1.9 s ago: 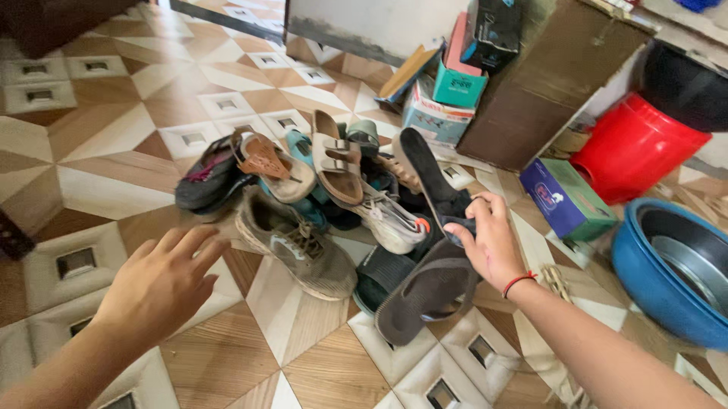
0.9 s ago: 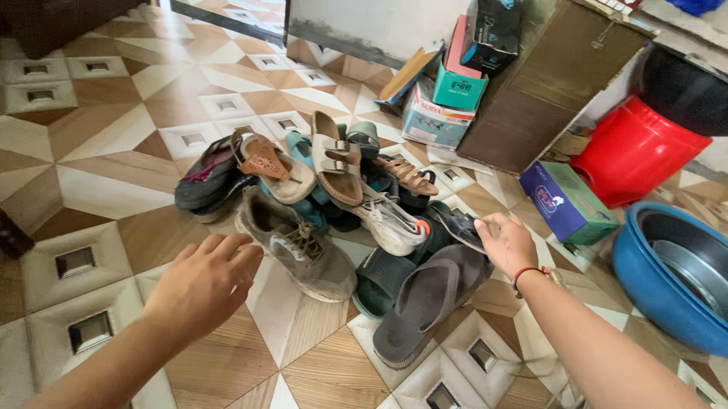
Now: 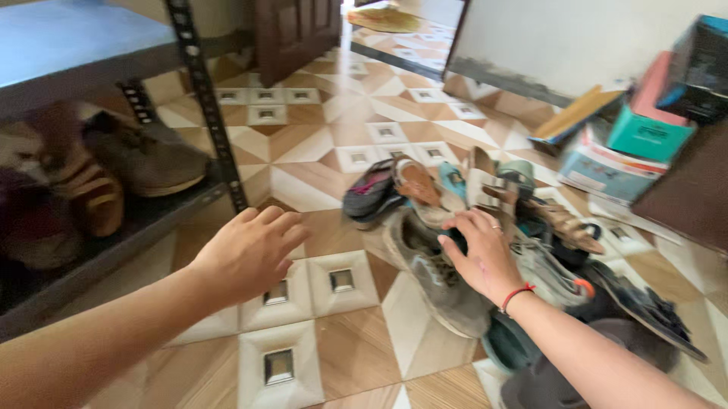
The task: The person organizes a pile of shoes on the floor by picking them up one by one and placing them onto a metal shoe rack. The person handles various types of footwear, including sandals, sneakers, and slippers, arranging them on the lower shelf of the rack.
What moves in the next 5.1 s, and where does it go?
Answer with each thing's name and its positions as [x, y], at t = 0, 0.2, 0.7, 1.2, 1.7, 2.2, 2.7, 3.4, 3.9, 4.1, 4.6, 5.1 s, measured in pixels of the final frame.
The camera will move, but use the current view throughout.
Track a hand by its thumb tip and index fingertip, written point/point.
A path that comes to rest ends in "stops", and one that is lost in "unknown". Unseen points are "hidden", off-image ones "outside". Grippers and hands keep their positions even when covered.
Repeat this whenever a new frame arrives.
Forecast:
gray thick-soled flip-flop: hidden hidden outside outside outside outside outside outside outside outside [206, 252] [363, 266]
left hand: [288, 268]/[309, 233] [216, 265]/[235, 225] [57, 266]/[46, 220] outside outside outside outside outside outside outside [188, 314]/[205, 295] [277, 301]/[314, 267]
right hand: [443, 240]/[448, 228] [376, 226]/[381, 213] [228, 216]/[228, 199] [80, 263]/[72, 235] [62, 304]/[50, 276] [36, 342]/[27, 315] [61, 334]/[61, 309] [64, 328]/[66, 304] [102, 265]/[109, 262] [171, 257]/[175, 255] [302, 210]/[287, 221] [388, 223]/[391, 226]

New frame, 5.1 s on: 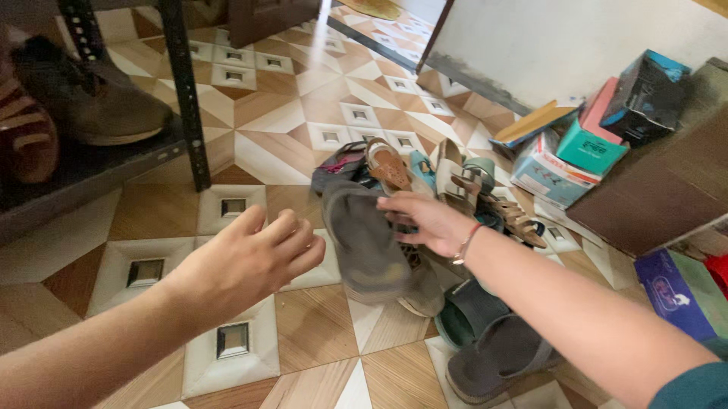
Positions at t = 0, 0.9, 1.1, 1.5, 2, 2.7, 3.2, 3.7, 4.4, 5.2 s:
gray thick-soled flip-flop: [364, 241] [506, 229] [509, 231] [506, 220] stops
left hand: [271, 271]/[313, 239] [280, 273]/[314, 230] [269, 271]/[295, 233] [230, 258]/[251, 225] [121, 240]/[139, 206] outside outside outside outside outside
right hand: [383, 204]/[384, 206] [499, 220]/[517, 222] [495, 212]/[532, 199] [427, 192]/[432, 187] [305, 184]/[306, 180] [95, 202]/[105, 183] outside outside outside outside

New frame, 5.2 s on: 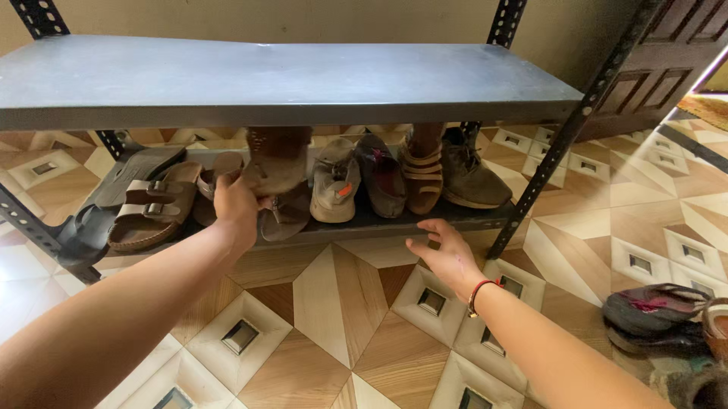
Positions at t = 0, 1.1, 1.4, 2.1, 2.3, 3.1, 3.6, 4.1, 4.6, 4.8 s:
tan perforated slingback sandal: [276, 161] [517, 269] [686, 331] outside outside outside stops
left hand: [245, 178]/[246, 172] [414, 249]/[428, 239] [509, 285]/[526, 274] outside outside [560, 357]/[566, 352] [456, 288]/[467, 272] [359, 225]/[355, 191] [312, 188]/[284, 177] [284, 204]/[264, 197]
right hand: [408, 242]/[419, 225] [624, 275]/[603, 279] [650, 361]/[653, 354] outside outside [536, 395]/[538, 395] [493, 310]/[494, 310] [433, 274]/[436, 276] [420, 271]/[421, 271] [419, 274]/[420, 275]

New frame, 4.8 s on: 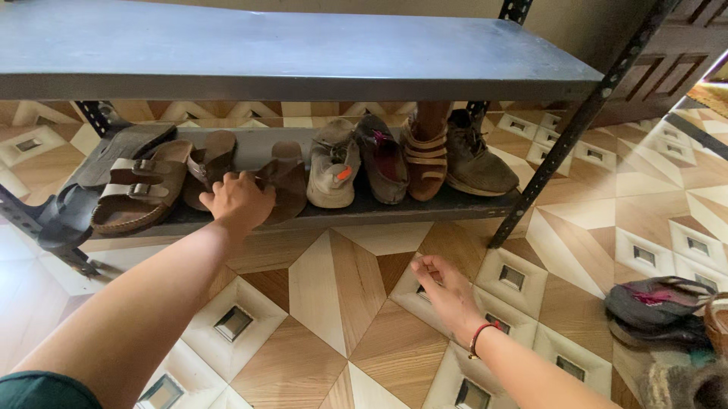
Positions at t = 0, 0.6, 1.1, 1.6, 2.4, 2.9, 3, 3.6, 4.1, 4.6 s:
brown flip-flop: [283, 182] [285, 188] [264, 181] [307, 191] [505, 315] [664, 398] outside outside stops
left hand: [272, 187]/[251, 180] [283, 199]/[269, 183] [265, 184]/[244, 166] [278, 204]/[274, 178] [495, 316]/[506, 288] outside/[656, 375] outside/[667, 388] outside/[611, 390] [565, 317]/[580, 292] [444, 246]/[457, 219]
right hand: [413, 264]/[415, 265] [410, 274]/[412, 274] [420, 266]/[421, 267] [453, 239]/[455, 226] [539, 291]/[530, 283] outside/[721, 392] outside outside/[692, 396] [620, 356]/[610, 341] [515, 288]/[510, 279]

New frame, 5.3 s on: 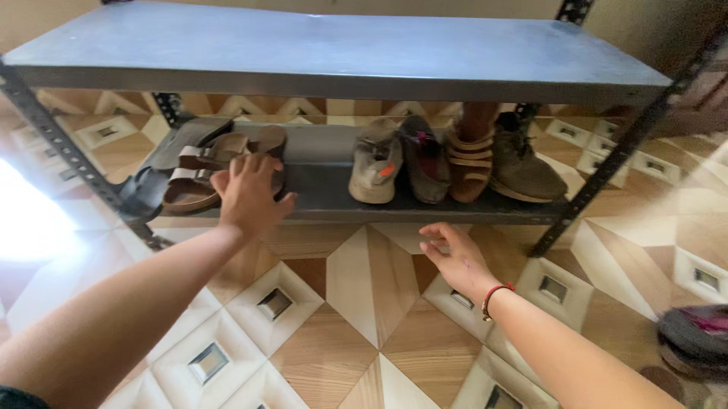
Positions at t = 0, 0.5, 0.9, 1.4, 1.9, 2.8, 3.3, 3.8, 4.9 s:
white double-buckle sandal: [202, 173] [202, 173] [202, 173] [214, 170] [222, 170] [323, 177] [352, 213] [391, 270] [595, 383]
left hand: [291, 200]/[276, 164] [228, 186]/[207, 163] [225, 194]/[200, 161] [231, 208]/[197, 167] [234, 208]/[201, 171] [314, 229]/[292, 188] [363, 274]/[328, 230] [404, 347]/[375, 287] outside/[603, 389]
right hand: [423, 246]/[423, 233] [394, 233]/[393, 212] [373, 212]/[373, 195] [389, 215]/[390, 198] [396, 223]/[397, 209] [448, 231]/[449, 213] [529, 271]/[534, 247] [581, 313]/[587, 284] outside/[714, 390]

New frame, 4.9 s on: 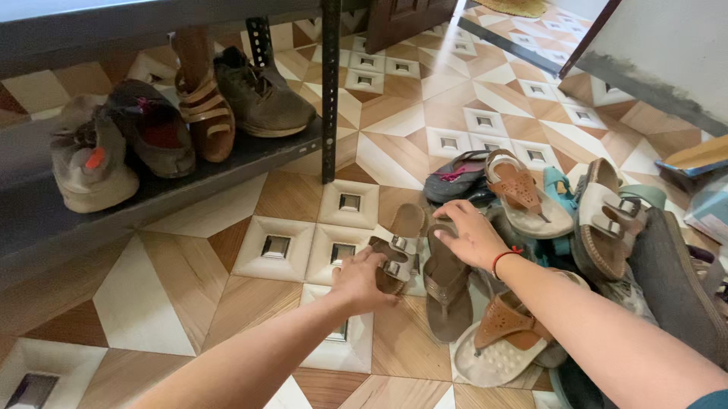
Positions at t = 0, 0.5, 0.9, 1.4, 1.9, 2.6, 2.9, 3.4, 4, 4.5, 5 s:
white double-buckle sandal: [398, 252] [386, 260] [386, 260] [386, 260] [386, 260] [386, 260] [386, 260] [386, 260] [386, 260] [386, 260] hidden
brown flip-flop: outside outside outside outside outside outside outside outside [79, 259] [291, 243] [416, 240]
left hand: [394, 306]/[383, 257] [352, 255]/[348, 217] [264, 219]/[264, 193] [23, 198]/[23, 180] outside outside outside outside [102, 250]/[67, 236] [314, 251]/[281, 229] [432, 274]/[420, 235]
right hand: [439, 235]/[439, 216] [405, 225]/[403, 204] [348, 194]/[345, 177] [214, 189]/[208, 171] [109, 183]/[104, 162] [86, 205]/[86, 186] [104, 200]/[105, 180] [186, 195]/[182, 174] [321, 197]/[322, 178] [404, 208]/[405, 189] [474, 228]/[476, 210]

